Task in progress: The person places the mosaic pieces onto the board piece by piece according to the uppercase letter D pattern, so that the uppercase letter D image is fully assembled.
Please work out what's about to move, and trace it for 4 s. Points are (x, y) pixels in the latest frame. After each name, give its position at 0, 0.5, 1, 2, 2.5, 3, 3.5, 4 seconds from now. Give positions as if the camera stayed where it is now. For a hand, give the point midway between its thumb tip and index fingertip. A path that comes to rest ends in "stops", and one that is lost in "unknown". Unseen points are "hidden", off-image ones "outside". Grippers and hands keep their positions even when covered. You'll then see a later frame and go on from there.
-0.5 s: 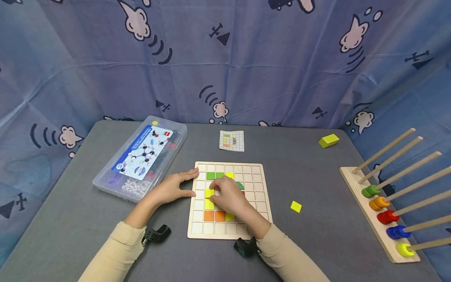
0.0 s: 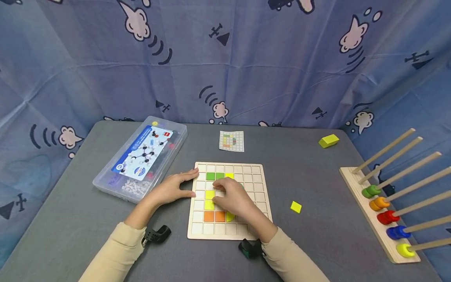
yellow square mosaic piece: (296, 207) (296, 207) (296, 207) (295, 205) (289, 200) (256, 198) (224, 185) (212, 181)
right hand: (221, 192) (251, 190) (288, 195) (301, 204) (296, 200) (263, 198) (231, 186) (220, 182)

